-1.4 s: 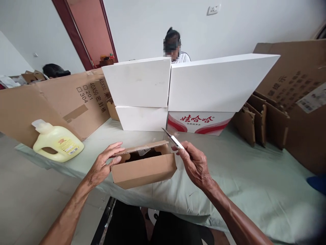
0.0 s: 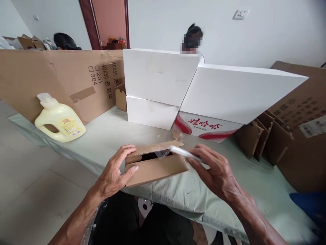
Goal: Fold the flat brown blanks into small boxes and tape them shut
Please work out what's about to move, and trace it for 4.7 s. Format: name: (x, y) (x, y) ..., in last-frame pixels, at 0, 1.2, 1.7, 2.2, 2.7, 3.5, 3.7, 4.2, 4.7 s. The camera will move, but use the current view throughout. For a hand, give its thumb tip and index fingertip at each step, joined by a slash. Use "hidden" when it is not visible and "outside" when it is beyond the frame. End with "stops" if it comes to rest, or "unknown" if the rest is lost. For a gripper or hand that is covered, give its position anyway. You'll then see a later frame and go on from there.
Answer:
small brown cardboard box: (155, 165) (154, 169) (154, 169) (154, 170) (150, 170) stops
strip of clear tape: (161, 152) (162, 156) (165, 153) (178, 142) (176, 145) (179, 150) (178, 153) (184, 153) (185, 155)
left hand: (136, 165)/(137, 151) (138, 153)/(142, 154) (135, 156)/(144, 156) (147, 154)/(148, 152) (166, 148)/(162, 148) (167, 147)/(164, 146) (166, 145)/(162, 147) (162, 146)/(169, 151) (163, 149)/(168, 155)
right hand: (187, 157)/(184, 156) (165, 152)/(163, 156) (163, 146)/(166, 156) (174, 140)/(171, 151) (175, 143)/(170, 151) (181, 143)/(173, 150) (183, 147)/(175, 151) (189, 140)/(174, 155) (186, 146)/(180, 155)

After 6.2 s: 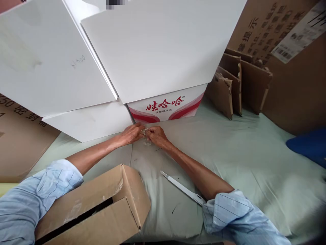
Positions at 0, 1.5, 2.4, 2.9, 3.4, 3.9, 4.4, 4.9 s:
small brown cardboard box: (94, 211) (94, 211) (104, 203) (114, 198) (108, 202) (93, 212) (92, 229) (81, 223)
strip of clear tape: (145, 134) (140, 129) hidden hidden hidden hidden hidden hidden
left hand: (143, 135)/(144, 133) (137, 132)/(137, 128) (42, 219)/(61, 196) (43, 224)/(72, 192) (56, 226)/(58, 200) (54, 213)/(61, 194) (35, 236)/(42, 210) outside/(13, 224)
right hand: (145, 132)/(146, 137) (144, 133)/(145, 135) (95, 195)/(100, 166) (108, 186)/(113, 160) (100, 201)/(108, 170) outside/(54, 239) outside outside

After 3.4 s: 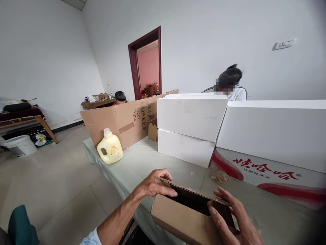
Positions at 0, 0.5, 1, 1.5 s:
small brown cardboard box: (191, 214) (178, 210) (178, 223) (172, 210)
left hand: (178, 197)/(170, 183) (173, 189)/(170, 181) (171, 193)/(168, 182) (160, 182)/(162, 178)
right hand: (213, 206)/(214, 191) (205, 218)/(203, 202) outside outside

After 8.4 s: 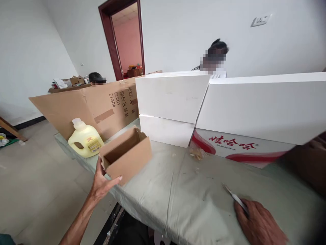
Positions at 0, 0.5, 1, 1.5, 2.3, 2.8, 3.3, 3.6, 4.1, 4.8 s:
small brown cardboard box: (126, 156) (162, 190) (161, 203) (163, 190) (171, 212) (169, 189) (165, 185) (166, 188) (162, 188) (160, 188)
white utility knife: hidden (243, 209) (249, 219) (249, 219) (249, 219) (249, 219) (245, 210) (234, 187) (175, 181) (170, 177)
left hand: (122, 173)/(105, 152) (138, 209)/(133, 163) (131, 215)/(137, 190) (137, 206)/(135, 164) (144, 174)/(147, 186) (143, 201)/(137, 160) (142, 201)/(137, 163) (143, 202)/(139, 166) (143, 200)/(137, 170) (142, 200)/(140, 172)

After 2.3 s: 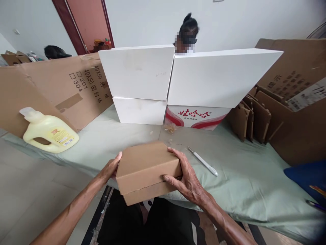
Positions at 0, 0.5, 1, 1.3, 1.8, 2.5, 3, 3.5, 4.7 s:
small brown cardboard box: (148, 171) (145, 156) (145, 154) (146, 156) (145, 156) (144, 157) (145, 158) (145, 159) (145, 173)
white utility knife: (203, 162) (203, 162) (202, 159) (193, 143) (149, 147) (144, 145) (145, 144) (187, 138) (204, 183)
left hand: (125, 151)/(130, 161) (126, 172)/(116, 140) (125, 172)/(116, 142) (126, 173)/(119, 146) (125, 171)/(117, 150) (124, 172)/(120, 150) (124, 171)/(120, 152) (122, 172)/(118, 154) (128, 166)/(125, 172)
right hand: (163, 175)/(169, 149) (159, 145)/(163, 134) (204, 162)/(205, 165) (195, 147)/(195, 153) (155, 146)/(162, 153) (147, 143)/(157, 149) (149, 141)/(162, 145) (187, 140)/(189, 143) (160, 174)/(162, 168)

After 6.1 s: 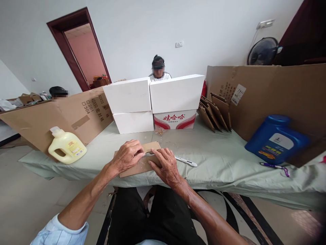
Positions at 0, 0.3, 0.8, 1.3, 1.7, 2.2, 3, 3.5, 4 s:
left hand: (143, 150)/(141, 156) (142, 149)/(141, 155) (141, 147)/(138, 152) (142, 151)/(140, 155) (142, 151)/(139, 155) (141, 150)/(138, 153) (137, 143)/(138, 147) (135, 137)/(135, 143) (131, 147)/(131, 152)
right hand: (151, 159)/(150, 151) (150, 159)/(150, 150) (149, 159)/(149, 152) (149, 159)/(149, 150) (149, 159)/(149, 151) (149, 160)/(149, 151) (150, 156)/(149, 148) (151, 154)/(149, 146) (151, 152)/(148, 144)

